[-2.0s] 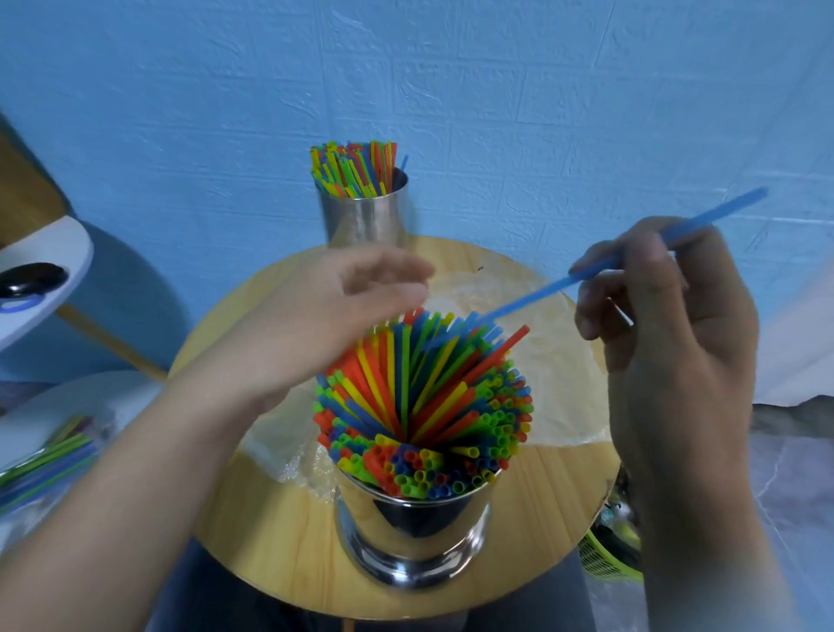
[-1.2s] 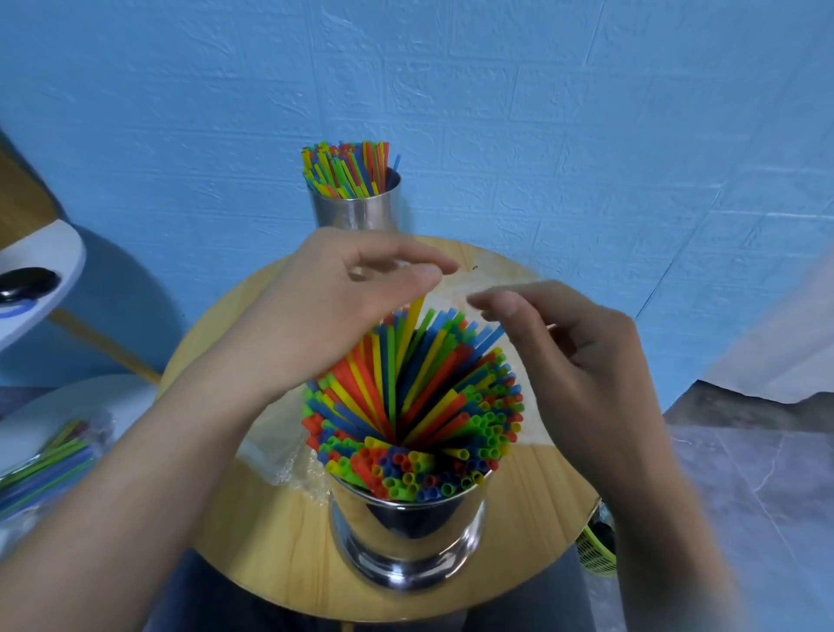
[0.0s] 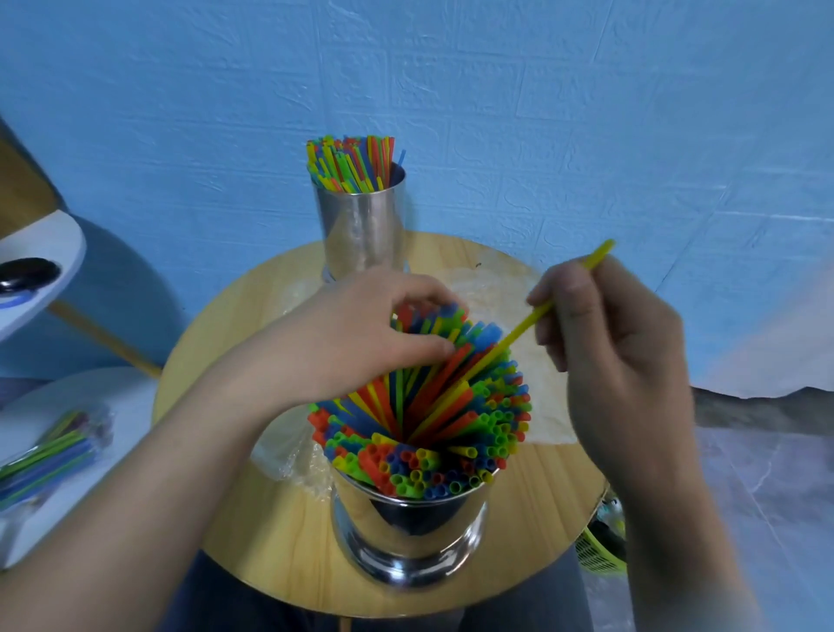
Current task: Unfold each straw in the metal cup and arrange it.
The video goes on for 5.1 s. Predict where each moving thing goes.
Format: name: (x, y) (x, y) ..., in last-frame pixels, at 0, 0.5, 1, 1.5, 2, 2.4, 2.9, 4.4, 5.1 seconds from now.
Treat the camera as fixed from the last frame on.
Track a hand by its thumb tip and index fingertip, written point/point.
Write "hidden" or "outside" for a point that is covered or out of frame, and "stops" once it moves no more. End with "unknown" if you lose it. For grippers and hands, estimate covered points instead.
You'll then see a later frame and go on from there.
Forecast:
yellow straw: (513, 336) (467, 367) hidden hidden hidden hidden hidden hidden hidden
blue straw: hidden hidden hidden hidden (463, 343) (460, 332) (461, 330) (466, 252) (527, 326)
left hand: (458, 345)/(466, 310) (446, 336)/(451, 321) (451, 346)/(461, 320) (447, 342)/(457, 315) (454, 333)/(452, 313) (455, 338)/(462, 313) (461, 329)/(463, 323) (378, 217)/(376, 224) (466, 352)/(477, 316)
right hand: (565, 269)/(534, 313) (496, 311)/(463, 306) (482, 337)/(463, 343) (482, 331)/(470, 335) (484, 333)/(471, 343) (462, 327)/(468, 330) (460, 321)/(463, 324) (530, 296)/(522, 274) (503, 329)/(513, 317)

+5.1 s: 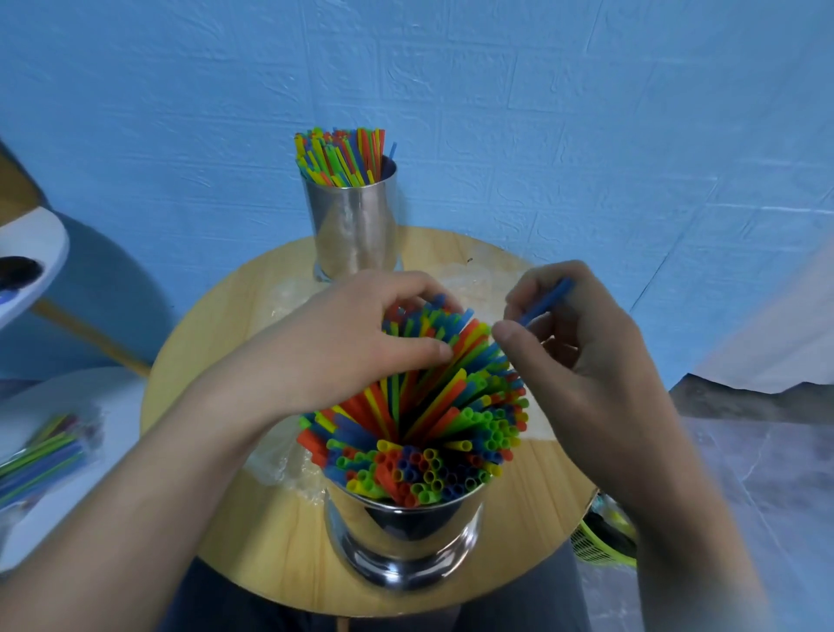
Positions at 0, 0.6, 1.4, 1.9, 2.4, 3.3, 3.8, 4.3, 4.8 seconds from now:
metal cup of colorful straws: (407, 465) (407, 465) (407, 465) (407, 465) (407, 462) (412, 451) stops
blue straw: hidden hidden hidden hidden hidden hidden (384, 354) (385, 326) (430, 261)
left hand: (460, 348)/(470, 310) (453, 340)/(457, 313) (454, 336)/(452, 306) (438, 340)/(454, 296) (330, 476)/(348, 349) (317, 407)/(342, 337) (393, 317)/(400, 308) (392, 256)/(408, 245) (281, 173)/(284, 168)
right hand: (497, 324)/(507, 311) (494, 326)/(457, 335) (488, 326)/(477, 324) (503, 327)/(478, 332) (518, 471)/(484, 357) (517, 400)/(476, 346) (532, 353)/(479, 337) (536, 327)/(491, 313) (470, 360)/(472, 287)

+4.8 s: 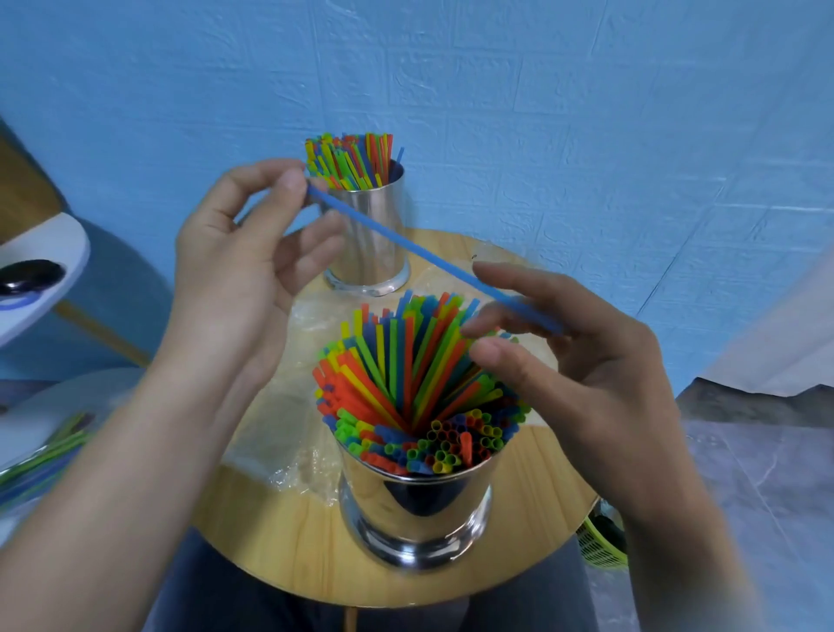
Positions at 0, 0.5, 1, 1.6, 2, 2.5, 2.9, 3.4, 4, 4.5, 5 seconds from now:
blue straw: (435, 259) (574, 298) (486, 323) hidden hidden hidden hidden hidden hidden hidden hidden
pair of yellow straws: hidden hidden (402, 347) (403, 298) (416, 250) (608, 287) (490, 341) (473, 353) (469, 364) (449, 375) (449, 375)
green straw: hidden hidden hidden hidden hidden hidden hidden hidden hidden (395, 288) (484, 270)
left hand: (294, 176)/(297, 172) (424, 331)/(404, 307) (424, 309)/(411, 303) (392, 188)/(388, 158) (289, 166)/(281, 158) (430, 321)/(421, 295) (448, 335)/(434, 296) (441, 337)/(422, 307) (440, 336)/(444, 306) (396, 207)/(398, 176) (347, 218)/(340, 211)
right hand: (473, 353)/(475, 283) (633, 241)/(585, 290) (487, 295)/(492, 291) (488, 311)/(474, 313) (476, 318)/(470, 281) (665, 241)/(621, 276) (491, 312)/(515, 285) (515, 295)/(486, 324) (493, 315)/(495, 319) (479, 337)/(461, 334) (524, 299)/(515, 281)

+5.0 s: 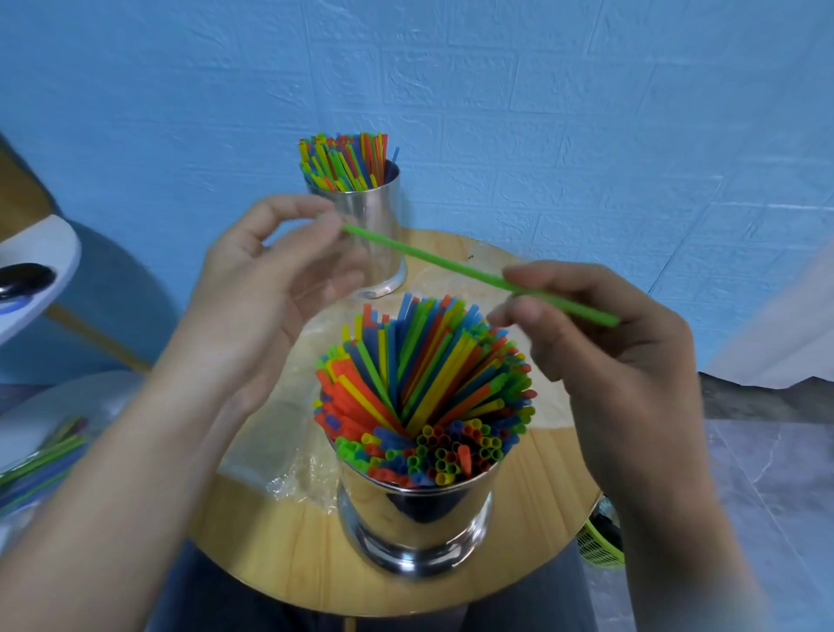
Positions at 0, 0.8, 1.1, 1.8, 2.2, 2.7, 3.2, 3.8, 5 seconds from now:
green straw: (480, 275) (462, 370) hidden hidden hidden hidden hidden hidden hidden
yellow and blue straw bunch: hidden hidden hidden hidden hidden (461, 331) (450, 341) (450, 333) (424, 222)
left hand: (340, 221)/(332, 214) (414, 326)/(428, 306) (450, 344)/(448, 300) (432, 335)/(439, 304) (453, 337)/(456, 312) (446, 339)/(452, 319) (463, 320)/(454, 314) (473, 331)/(466, 320) (321, 165)/(331, 179)
right hand: (521, 305)/(512, 286) (500, 302)/(472, 291) (490, 318)/(455, 319) (484, 324)/(459, 321) (470, 329)/(457, 329) (468, 315)/(470, 326) (474, 311)/(490, 299) (472, 316)/(465, 320) (503, 319)/(509, 279)

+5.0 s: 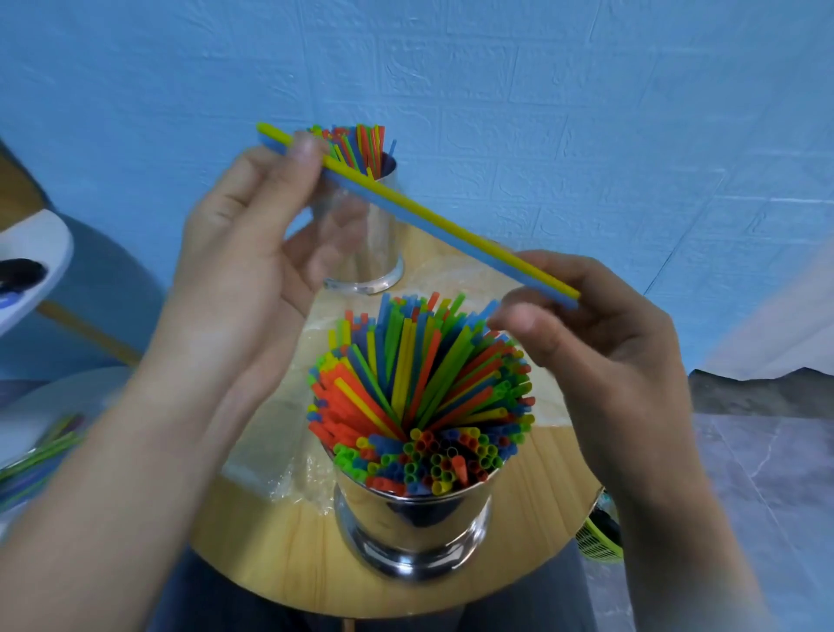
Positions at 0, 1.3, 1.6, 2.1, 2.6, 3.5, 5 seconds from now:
yellow and blue straw bunch: (420, 218) (446, 383) hidden hidden hidden hidden hidden
yellow straw: hidden (414, 307) (376, 216) (564, 260) (521, 320) (495, 333) hidden
left hand: (312, 157)/(323, 172) (449, 217)/(452, 225) (318, 109)/(333, 114) (397, 238)/(400, 250) (456, 325)/(464, 314) (443, 328)/(442, 313) (454, 278)/(457, 278)
right hand: (503, 319)/(509, 277) (477, 329)/(466, 337) (479, 319)/(482, 295) (594, 267)/(575, 261) (536, 283)/(513, 310) (496, 317)/(507, 297) (670, 244)/(620, 290)

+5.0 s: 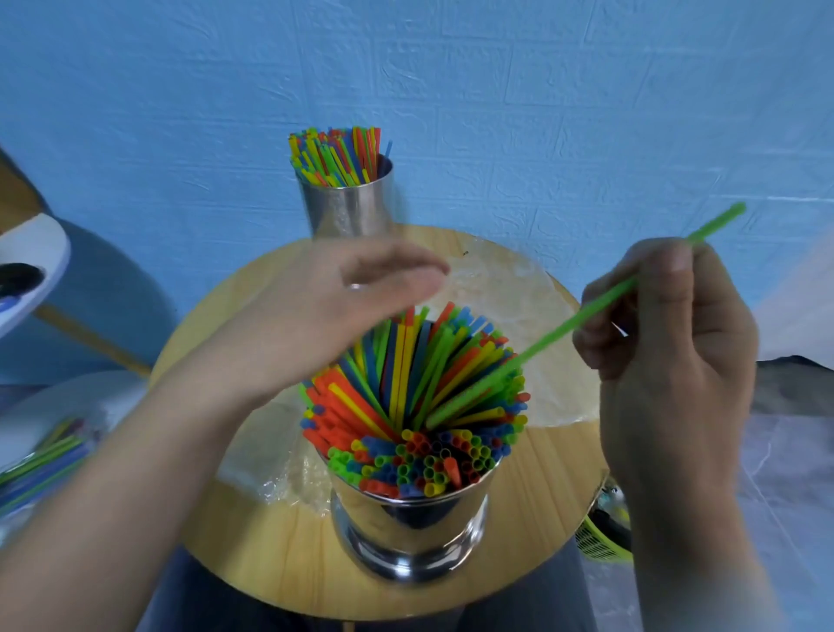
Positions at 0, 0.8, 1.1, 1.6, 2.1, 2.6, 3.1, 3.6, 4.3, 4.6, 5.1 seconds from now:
green straw: (586, 314) (495, 345) (495, 345) hidden hidden hidden hidden hidden hidden hidden hidden
red straw: hidden hidden hidden (411, 309) (388, 232) (595, 320) (494, 335) (472, 349) hidden hidden hidden
green straw: hidden hidden hidden hidden hidden hidden hidden hidden (405, 316) (407, 316) (362, 214)
left hand: (447, 279)/(451, 279) (444, 334)/(451, 305) (441, 334)/(435, 315) (434, 266)/(441, 249) (250, 121)/(244, 124) (450, 343)/(437, 288) (411, 343)/(430, 303) (419, 320)/(426, 309) (433, 268)/(442, 263) (432, 260)/(437, 256) (285, 117)/(280, 113)
right hand: (661, 243)/(612, 290) (495, 325)/(497, 300) (494, 327)/(495, 304) (497, 314)/(463, 334) (471, 326)/(480, 284) (670, 244)/(627, 305) (498, 310)/(497, 304) (515, 289)/(487, 324) (512, 299)/(471, 327) (488, 314)/(481, 329) (467, 332)/(475, 286)

